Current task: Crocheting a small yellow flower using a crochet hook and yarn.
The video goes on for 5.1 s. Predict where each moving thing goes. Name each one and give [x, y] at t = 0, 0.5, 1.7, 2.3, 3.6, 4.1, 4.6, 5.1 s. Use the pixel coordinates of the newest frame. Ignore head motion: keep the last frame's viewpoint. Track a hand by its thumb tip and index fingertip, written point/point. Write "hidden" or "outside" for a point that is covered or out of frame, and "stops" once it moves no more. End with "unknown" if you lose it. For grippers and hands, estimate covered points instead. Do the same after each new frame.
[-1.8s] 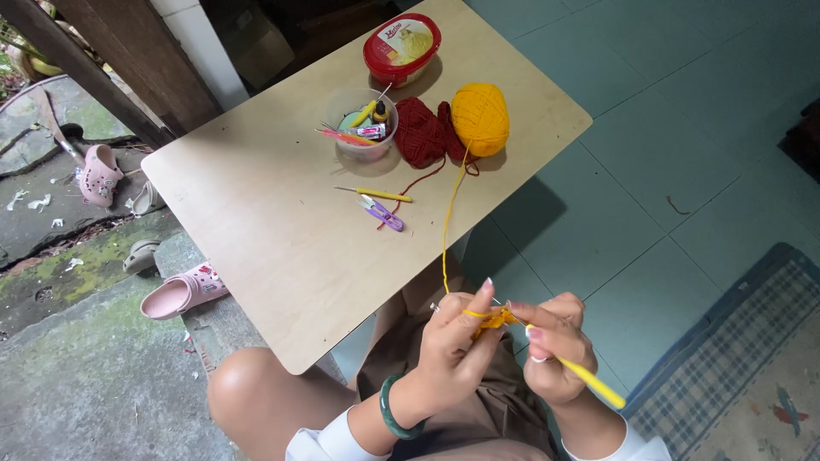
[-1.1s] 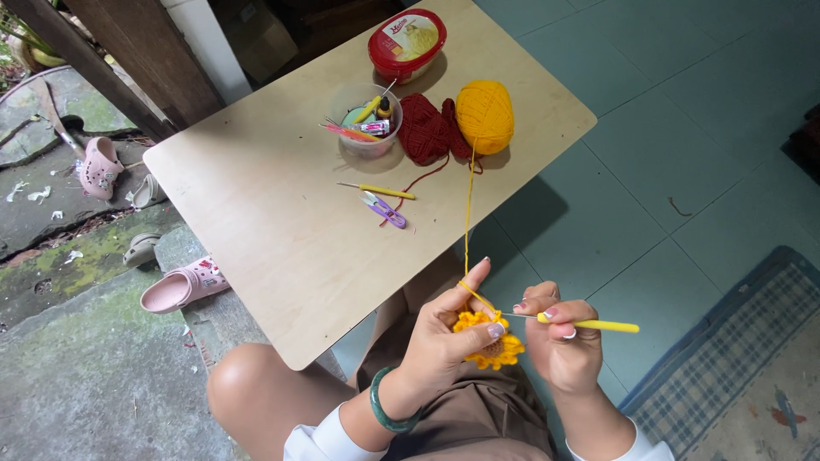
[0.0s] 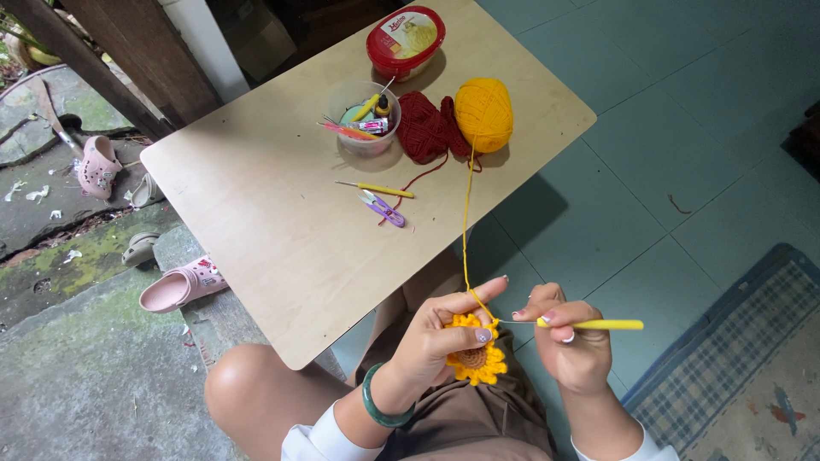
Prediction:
yellow crocheted flower: [475, 353] [481, 346] [507, 347] [506, 347] [513, 342] [524, 365] [504, 360] [487, 329]
yellow-handled crochet hook: [577, 324] [570, 314] [599, 328] [594, 397] [553, 411] [540, 409] [588, 417] [583, 392]
left hand: [485, 334]/[488, 333] [491, 331]/[508, 286] [485, 321]/[492, 326] [487, 322]/[490, 328] [500, 354]/[491, 310] [518, 393]/[508, 319] [503, 372]/[501, 302] [475, 326]/[492, 288]
right hand: [561, 330]/[546, 327] [557, 319]/[545, 313] [572, 336]/[562, 333] [545, 373]/[545, 364] [528, 396]/[535, 388] [534, 413]/[534, 413] [549, 397]/[556, 397] [539, 371]/[536, 362]

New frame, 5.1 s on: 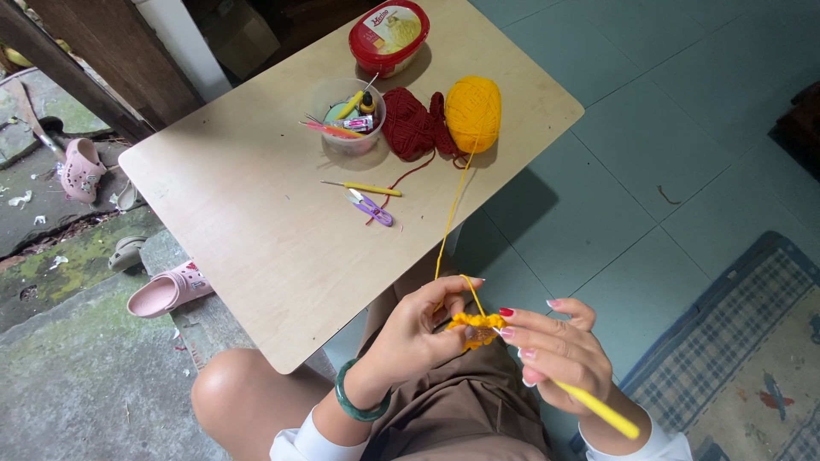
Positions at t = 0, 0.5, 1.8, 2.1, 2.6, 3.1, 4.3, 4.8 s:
yellow crocheted flower: [477, 329] [469, 314] [459, 307] [456, 309] [463, 308] [459, 312] [462, 324] [464, 323]
yellow-handled crochet hook: [574, 391] [562, 295] [546, 343] [549, 324] [548, 307] [536, 302] [562, 332] [562, 334]
left hand: [465, 326]/[482, 288] [492, 325]/[490, 280] [486, 319]/[472, 262] [487, 325]/[475, 268] [484, 318]/[479, 262] [487, 327]/[481, 263] [476, 349]/[497, 287] [480, 346]/[499, 288]
right hand: [529, 371]/[527, 362] [543, 296]/[529, 293] [506, 327]/[504, 325] [511, 321]/[507, 317] [516, 310]/[510, 307] [516, 308]/[511, 304] [529, 337]/[526, 335] [524, 336]/[523, 334]

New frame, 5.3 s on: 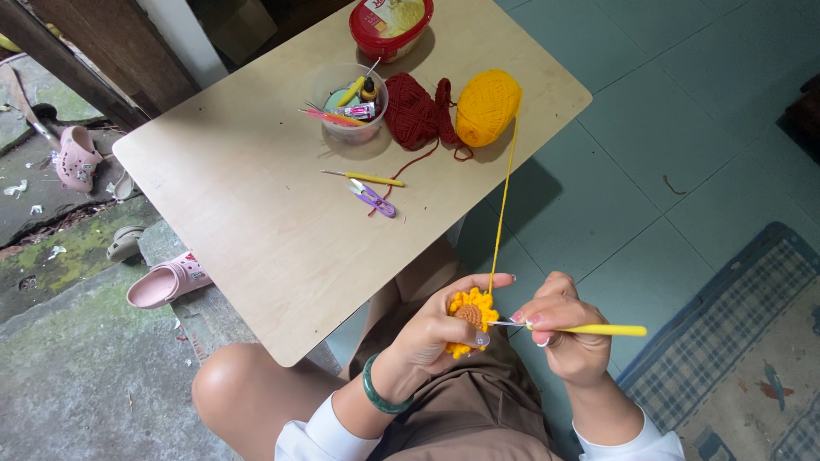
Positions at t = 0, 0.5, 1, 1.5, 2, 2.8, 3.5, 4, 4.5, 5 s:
yellow crocheted flower: [470, 319] [480, 321] [470, 302] [469, 303] [469, 304] [470, 305] [476, 318] stops
yellow-handled crochet hook: [573, 328] [569, 308] [583, 318] [576, 325] [575, 327] [566, 353] [576, 339] [582, 342] [581, 335] [582, 334]
left hand: [484, 341]/[509, 285] [493, 341]/[515, 287] [484, 309]/[475, 254] [474, 304]/[478, 260] [474, 307]/[478, 262] [476, 306]/[478, 263] [477, 305]/[491, 273] [481, 308]/[489, 275] stops
right hand: [538, 334]/[532, 330] [540, 317]/[530, 313] [545, 310]/[548, 305] [537, 315]/[536, 311] [534, 319]/[533, 314] [520, 327]/[520, 323] [541, 335]/[544, 335] [547, 337]/[551, 335] [545, 336]/[547, 334] [545, 335]/[544, 332]

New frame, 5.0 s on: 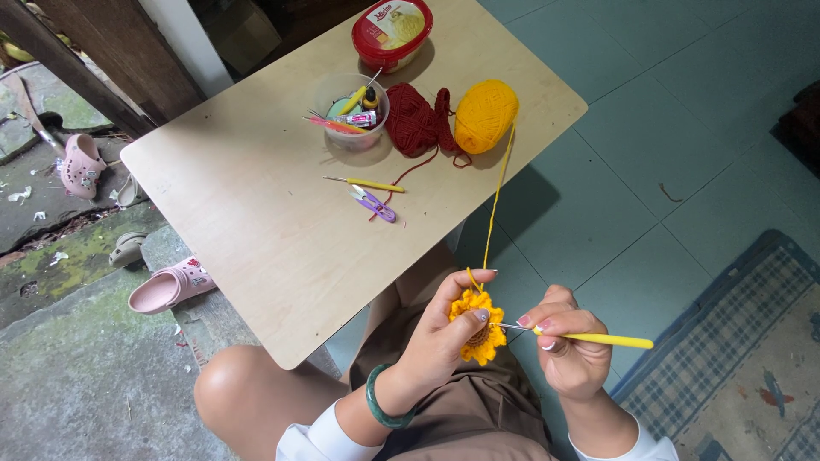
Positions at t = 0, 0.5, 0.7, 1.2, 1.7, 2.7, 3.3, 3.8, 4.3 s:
yellow-handled crochet hook: [579, 336] [579, 328] [581, 326] [569, 320] [557, 327] [570, 341] [573, 336] [563, 302] [561, 291]
left hand: [483, 314]/[493, 280] [479, 330]/[492, 285] [481, 324]/[494, 290] [478, 318]/[495, 300] [476, 310]/[483, 296] [470, 298]/[484, 275] [479, 316]/[485, 276] [495, 330]/[492, 272] [494, 327]/[470, 248]
right hand: [543, 337]/[542, 335] [547, 333]/[540, 332] [543, 333]/[540, 333] [533, 334]/[529, 336] [516, 331]/[513, 336] [528, 331]/[533, 326] [541, 330]/[535, 335] [547, 312]/[546, 312] [546, 303]/[545, 304]

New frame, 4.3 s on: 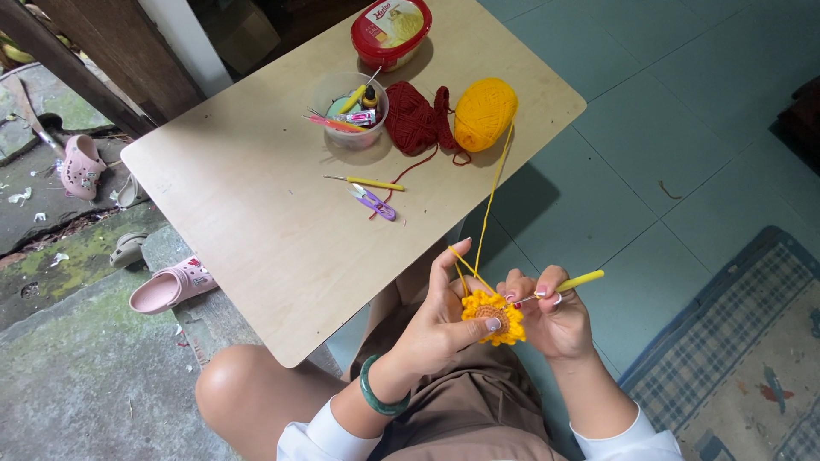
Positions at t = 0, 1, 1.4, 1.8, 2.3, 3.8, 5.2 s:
yellow crocheted flower: [492, 319] [473, 308] [494, 331] [505, 334] [495, 328] [510, 345] [513, 368]
yellow-handled crochet hook: [560, 287] [572, 345] [549, 407] [545, 412] [531, 402] [532, 384] [578, 356]
left hand: [493, 323]/[469, 245] [484, 314]/[457, 258] [487, 350]/[479, 359] [491, 347]/[475, 349] [488, 392]/[484, 414] [506, 430]/[514, 440] [484, 365]/[468, 355]
right hand: [545, 299]/[544, 300] [527, 329]/[514, 327] [516, 366]/[519, 375] [525, 372]/[517, 378] [518, 384]/[501, 380] [519, 371]/[508, 380] [545, 366]/[542, 365]

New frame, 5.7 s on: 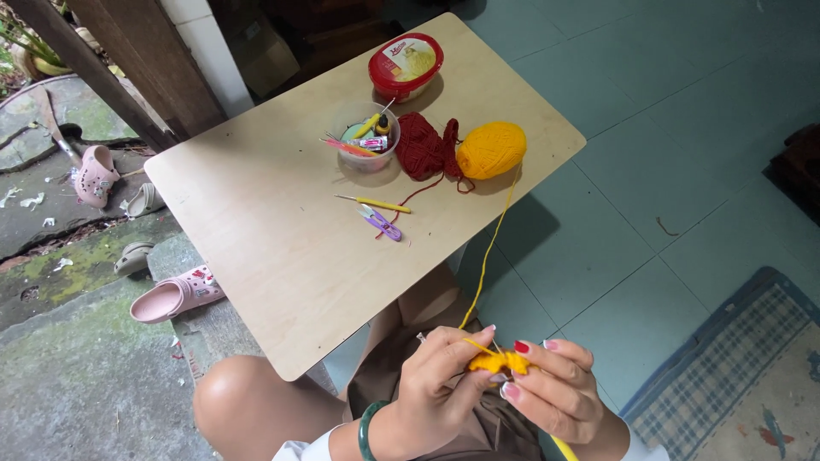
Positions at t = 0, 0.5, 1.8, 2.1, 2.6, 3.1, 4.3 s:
yellow crocheted flower: [500, 364] [495, 372] [473, 342] [478, 344] [481, 336] [475, 336] [473, 340]
yellow-handled crochet hook: [542, 417] [562, 427] [564, 325] [564, 346] [559, 362] [549, 337] [546, 331]
left hand: [488, 368]/[487, 333] [491, 384]/[502, 346] [470, 347]/[488, 335] [480, 343]/[480, 329] [495, 341]/[501, 293] [499, 342]/[492, 268] [496, 349]/[475, 258]
right hand: [511, 377]/[511, 388] [506, 392]/[510, 398] [534, 329]/[525, 330] [526, 347]/[519, 338] [517, 351]/[509, 342] [522, 334]/[510, 331] [535, 329]/[524, 328]

